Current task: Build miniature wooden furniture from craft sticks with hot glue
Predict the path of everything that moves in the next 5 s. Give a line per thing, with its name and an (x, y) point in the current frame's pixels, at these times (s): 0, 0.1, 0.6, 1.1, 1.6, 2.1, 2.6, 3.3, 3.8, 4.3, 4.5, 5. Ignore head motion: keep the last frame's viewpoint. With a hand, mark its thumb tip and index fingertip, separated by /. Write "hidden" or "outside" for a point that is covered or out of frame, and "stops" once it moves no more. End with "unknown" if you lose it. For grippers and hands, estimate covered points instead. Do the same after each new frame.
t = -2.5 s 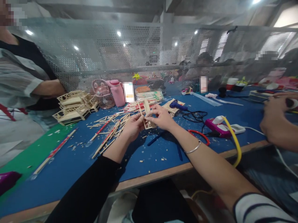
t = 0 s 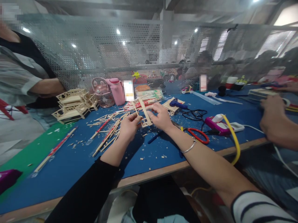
blue hot glue gun: (177, 103) (177, 103) (177, 103) (177, 103) (177, 103) (177, 103) (177, 103) (177, 103) (176, 103) (180, 94) (179, 96) (160, 121)
left hand: (145, 116)/(144, 115) (144, 116)/(143, 115) (146, 117)/(145, 114) (127, 106)/(120, 101) (132, 110)/(131, 109) (141, 118)/(138, 117) (145, 116)/(145, 119) (146, 118)/(146, 123) (144, 123)/(144, 125) (141, 122)/(141, 125) (140, 122)/(141, 124) (140, 122)/(140, 127)
right hand: (149, 112)/(145, 111) (150, 112)/(146, 110) (144, 118)/(142, 117) (142, 120)/(142, 121) (151, 107)/(149, 108) (158, 102)/(156, 103) (146, 115)/(145, 117) (155, 108)/(152, 107) (172, 107)/(177, 103) (175, 98)/(177, 101) (176, 102)/(176, 103) (162, 126)/(159, 119)

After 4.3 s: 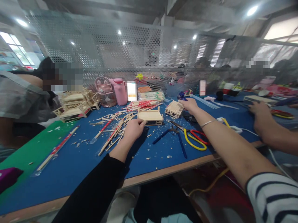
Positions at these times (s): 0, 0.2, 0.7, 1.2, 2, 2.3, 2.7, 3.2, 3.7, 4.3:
blue hot glue gun: (183, 97) (183, 98) (166, 121) (164, 122) (165, 120) (165, 120) (165, 119) (179, 107) (174, 105) (176, 107)
left hand: (146, 122)/(146, 125) (145, 122)/(145, 124) (145, 122)/(144, 127) (145, 122)/(144, 126) (145, 123)/(144, 126) (145, 122)/(144, 126) (145, 122)/(144, 127) (146, 123)/(145, 126) (151, 124)/(150, 127) (154, 122)/(153, 126)
right hand: (178, 100)/(180, 103) (180, 104)/(180, 105) (167, 127)/(164, 120) (165, 126)/(163, 121) (166, 126)/(164, 119) (166, 126)/(164, 120) (166, 125)/(164, 119) (178, 112)/(177, 107) (173, 105)/(172, 102) (154, 120)/(153, 121)

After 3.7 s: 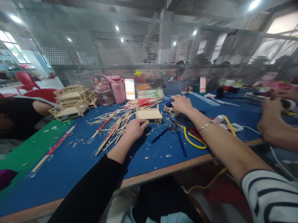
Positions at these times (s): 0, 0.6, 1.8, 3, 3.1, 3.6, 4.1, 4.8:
miniature wooden stick bench: (149, 115) (148, 114) (156, 116) (150, 115) stops
left hand: (149, 122)/(148, 126) (153, 121)/(152, 125) (146, 119)/(147, 122) (148, 114)/(146, 118) stops
right hand: (172, 102)/(171, 99) (153, 118)/(151, 120) (164, 112)/(166, 113) (155, 119)/(153, 120) stops

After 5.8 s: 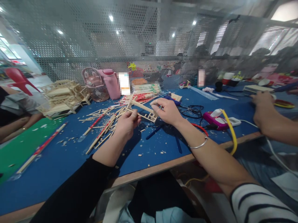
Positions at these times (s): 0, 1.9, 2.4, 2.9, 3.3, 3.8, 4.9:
short wooden stick piece: (142, 130) (142, 130) (142, 130) (142, 130) (145, 132) (150, 117) hidden
left hand: (138, 110)/(137, 114) (107, 105)/(110, 112) (125, 123)/(118, 128) (132, 134)/(133, 132) (141, 131)/(141, 133) (146, 119)/(143, 124) (145, 116)/(146, 120)
right hand: (152, 108)/(150, 107) (154, 115)/(154, 113) (154, 113)/(155, 113) (154, 111)/(156, 102) (157, 105)/(159, 100) (149, 118)/(147, 119) (157, 114)/(153, 109)

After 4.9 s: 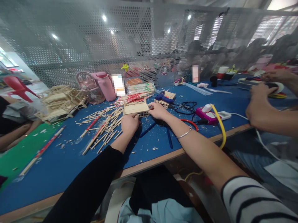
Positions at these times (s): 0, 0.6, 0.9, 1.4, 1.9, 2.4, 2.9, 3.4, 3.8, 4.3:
miniature wooden stick bench: (136, 108) (136, 108) (137, 109) (136, 109) (136, 109) (135, 110) (133, 113) stops
left hand: (139, 116)/(140, 120) (139, 113)/(139, 114) (129, 110)/(128, 110) (126, 115)/(125, 115) (125, 109)/(118, 107) (129, 106)/(131, 108) (127, 108)/(133, 111) (132, 110)/(133, 114) (135, 112)/(134, 114) (135, 113)/(133, 113)
right hand: (151, 113)/(147, 109) (141, 114)/(140, 114) (145, 108)/(144, 109) (147, 106)/(146, 107) (148, 99)/(150, 101) (145, 104)/(146, 105) (143, 107)/(142, 108) (140, 114)/(141, 115) (139, 114)/(140, 115) (138, 114)/(138, 115)

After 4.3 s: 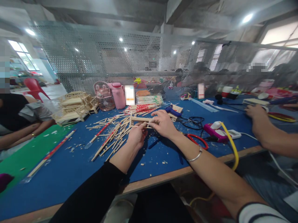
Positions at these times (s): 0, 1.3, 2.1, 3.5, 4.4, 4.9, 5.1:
right hand: (150, 123)/(150, 124) (153, 123)/(151, 125) (155, 124)/(151, 125) (158, 122)/(153, 118) (154, 123)/(152, 124) stops

